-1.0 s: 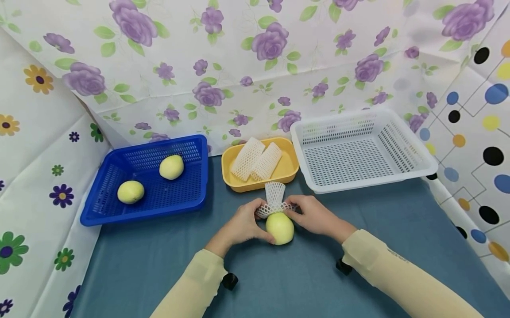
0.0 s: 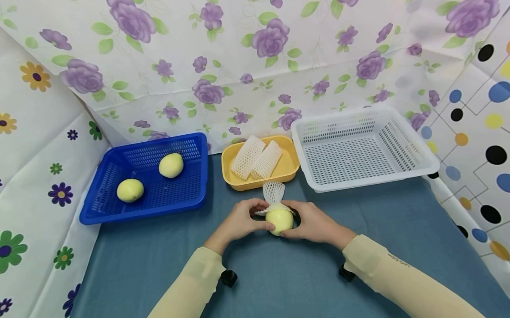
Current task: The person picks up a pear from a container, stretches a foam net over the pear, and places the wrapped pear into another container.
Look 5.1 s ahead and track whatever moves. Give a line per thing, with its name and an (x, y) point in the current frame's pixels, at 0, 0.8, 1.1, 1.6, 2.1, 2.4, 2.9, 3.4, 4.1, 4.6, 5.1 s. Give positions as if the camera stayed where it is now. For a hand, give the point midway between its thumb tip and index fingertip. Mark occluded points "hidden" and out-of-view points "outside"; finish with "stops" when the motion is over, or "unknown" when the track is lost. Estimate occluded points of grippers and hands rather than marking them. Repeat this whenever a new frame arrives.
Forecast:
yellow pear: (279, 219) (275, 191) (273, 184) (272, 179) (272, 178) (272, 177) (268, 176) (269, 174) stops
white foam net sleeve: (274, 196) (272, 167) (271, 160) stops
left hand: (269, 214) (264, 189) (263, 183) (261, 179) (261, 179) (260, 179) (258, 177) (256, 174) stops
right hand: (276, 215) (277, 189) (276, 183) (276, 178) (277, 176) (276, 177) (275, 177) (274, 173) stops

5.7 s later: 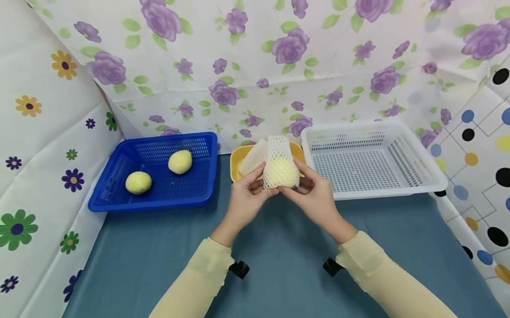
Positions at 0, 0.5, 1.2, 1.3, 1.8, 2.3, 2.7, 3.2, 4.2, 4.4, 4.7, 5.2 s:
yellow pear: (281, 172) (280, 171) (282, 166) (282, 165) (281, 163) (283, 164) (280, 162) (268, 163) (281, 165) (280, 162) (278, 160) (271, 160)
white foam net sleeve: (280, 163) (280, 163) (282, 161) (282, 160) (281, 162) (283, 162) (280, 163) (267, 162) (281, 163) (280, 161) (278, 159) (270, 159)
left hand: (268, 174) (270, 174) (270, 170) (271, 169) (268, 167) (272, 171) (264, 162) (259, 160) (266, 162) (264, 159) (266, 159) (261, 160)

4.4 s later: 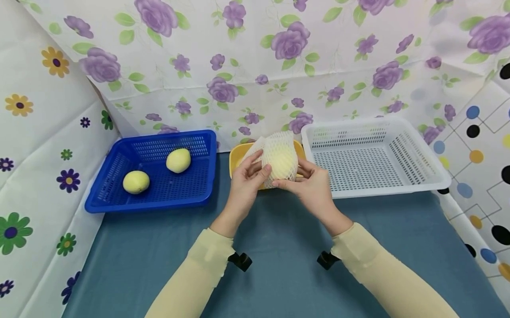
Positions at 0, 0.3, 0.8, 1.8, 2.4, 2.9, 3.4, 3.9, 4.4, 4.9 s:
yellow pear: (280, 162) (278, 159) (271, 160) (271, 160) (271, 159) (272, 161) (273, 162) (275, 162) (291, 150) (320, 135)
white foam net sleeve: (280, 160) (278, 158) (270, 158) (271, 160) (271, 159) (272, 161) (272, 163) (275, 163) (291, 151) (320, 135)
left hand: (264, 159) (265, 158) (261, 159) (261, 159) (260, 157) (259, 160) (261, 161) (261, 161) (253, 159) (248, 156)
right hand: (279, 168) (280, 167) (279, 166) (277, 164) (279, 159) (274, 160) (272, 161) (273, 161) (290, 149) (316, 135)

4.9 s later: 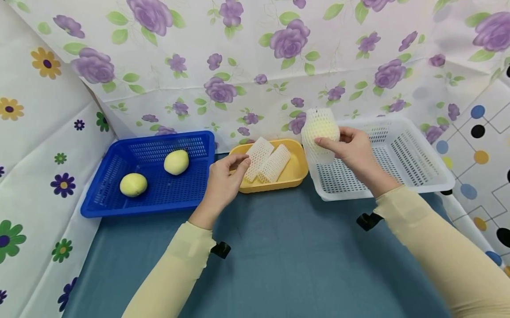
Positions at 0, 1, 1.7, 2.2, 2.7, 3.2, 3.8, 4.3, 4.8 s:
yellow pear: (320, 136) (354, 137) (384, 143) (382, 137) (375, 143) (378, 146) (380, 151) (363, 170) (363, 170)
white foam net sleeve: (320, 136) (354, 138) (383, 144) (382, 137) (375, 144) (378, 147) (381, 153) (363, 169) (363, 169)
left hand: (247, 158) (247, 169) (248, 171) stops
right hand: (317, 137) (355, 144) (383, 153) (386, 145) (380, 148) (379, 152) (381, 152) unknown

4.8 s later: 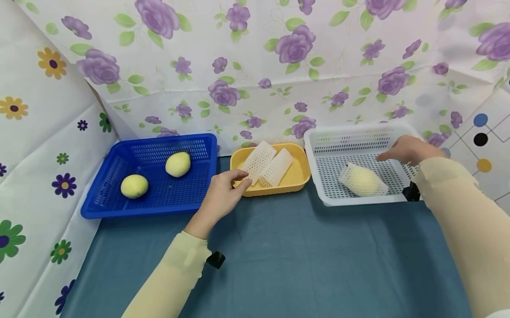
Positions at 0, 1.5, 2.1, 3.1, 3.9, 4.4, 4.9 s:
left hand: (249, 176) (249, 180) (247, 179) (223, 180) (155, 202) (150, 214) (147, 209)
right hand: (373, 157) (354, 177) (358, 162) (318, 152) (256, 146) (219, 149) (187, 156)

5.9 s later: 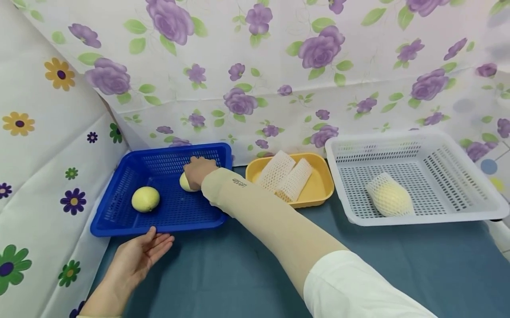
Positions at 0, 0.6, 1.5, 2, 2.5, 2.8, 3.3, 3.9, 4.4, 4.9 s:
yellow pear: (190, 180) (193, 199) (194, 199) (195, 199) (226, 171) (275, 165) (319, 186) (319, 195) (318, 204) (310, 209)
left hand: (159, 225) (159, 224) (158, 224) (158, 224) (159, 225) (159, 226) (183, 232) (280, 204) (309, 205) (304, 206)
right hand: (188, 178) (189, 197) (197, 208) (188, 201) (217, 170) (263, 163) (304, 179) (304, 189) (301, 200) (298, 205)

